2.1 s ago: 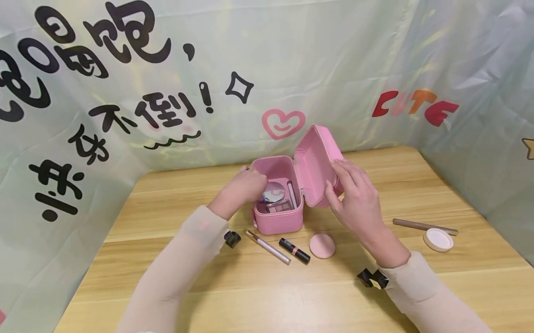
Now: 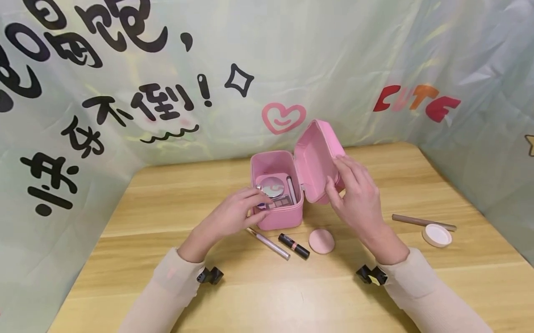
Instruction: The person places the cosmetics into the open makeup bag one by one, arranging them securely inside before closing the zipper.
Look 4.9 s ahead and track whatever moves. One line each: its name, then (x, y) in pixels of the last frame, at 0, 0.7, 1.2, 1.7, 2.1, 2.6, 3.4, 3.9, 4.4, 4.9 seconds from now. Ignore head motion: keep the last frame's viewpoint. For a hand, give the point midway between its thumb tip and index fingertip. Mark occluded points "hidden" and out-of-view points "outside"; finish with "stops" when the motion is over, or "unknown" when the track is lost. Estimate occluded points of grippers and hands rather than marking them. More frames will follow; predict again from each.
silver-pink makeup brush: (269, 243) (269, 243) (269, 243) (269, 243) (271, 244) (270, 248) (273, 241) (275, 233) (272, 217) (279, 194)
left hand: (275, 210) (282, 223) (285, 237) (283, 244) (277, 247) (271, 250) (277, 243) (277, 235) (276, 220) (280, 193)

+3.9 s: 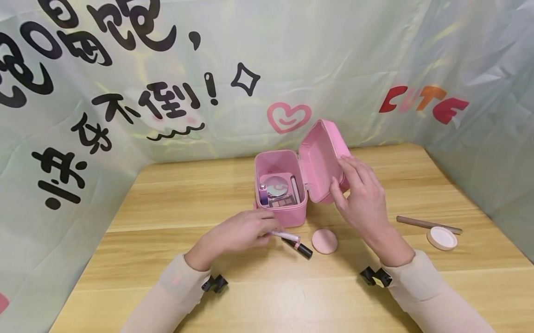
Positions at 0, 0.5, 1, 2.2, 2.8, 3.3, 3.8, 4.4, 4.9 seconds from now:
silver-pink makeup brush: (278, 233) (276, 217) (283, 194) (289, 187) (291, 193) (292, 189) stops
left hand: (280, 235) (280, 220) (284, 193) (290, 187) (293, 191) (292, 185) (290, 188) (291, 205) (298, 219)

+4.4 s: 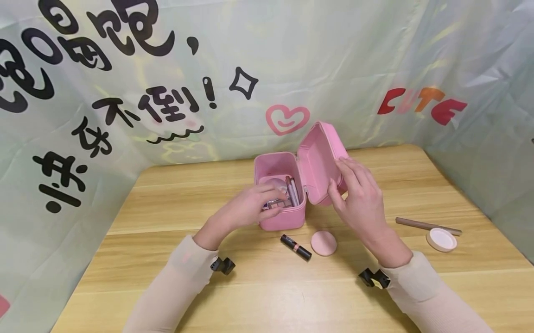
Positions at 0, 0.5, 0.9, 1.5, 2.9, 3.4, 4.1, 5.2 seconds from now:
black lipstick with pink band: (296, 248) (296, 248) (296, 248) (296, 248) (297, 248) (296, 250) (294, 251) (294, 237)
left hand: (289, 207) (296, 222) (303, 235) (312, 245) (305, 252) (301, 255) (300, 256) (300, 239)

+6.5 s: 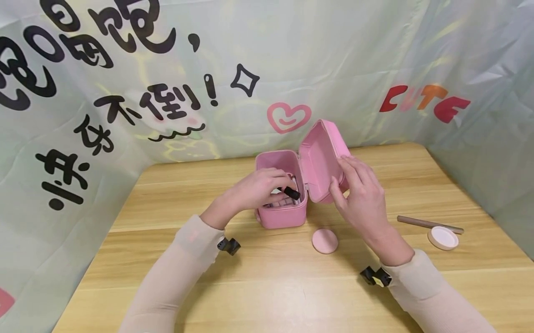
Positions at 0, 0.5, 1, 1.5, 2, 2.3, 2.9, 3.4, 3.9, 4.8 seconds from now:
black lipstick with pink band: (287, 191) (286, 186) (285, 183) (288, 182) (284, 181) hidden hidden hidden hidden (262, 174)
left hand: (295, 194) (292, 188) (291, 185) (292, 186) (292, 184) (296, 180) (291, 183) (282, 188) (275, 186) (271, 186)

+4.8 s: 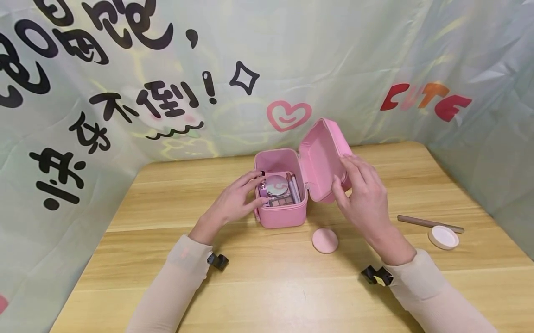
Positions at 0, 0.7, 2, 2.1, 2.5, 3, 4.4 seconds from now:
right hand: (344, 167) (351, 169) (324, 214) (320, 220) (316, 231) (317, 235) (318, 246)

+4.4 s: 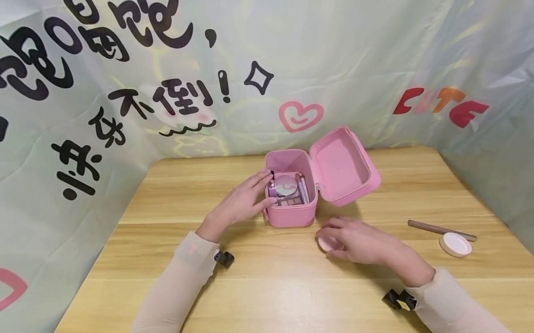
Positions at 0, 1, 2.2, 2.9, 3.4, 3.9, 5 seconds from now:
round pink powder puff: (330, 242) (311, 221) (288, 183) (287, 184) (288, 190) stops
right hand: (327, 247) (310, 223) (286, 183) (285, 183) (286, 180) (293, 182) (334, 191)

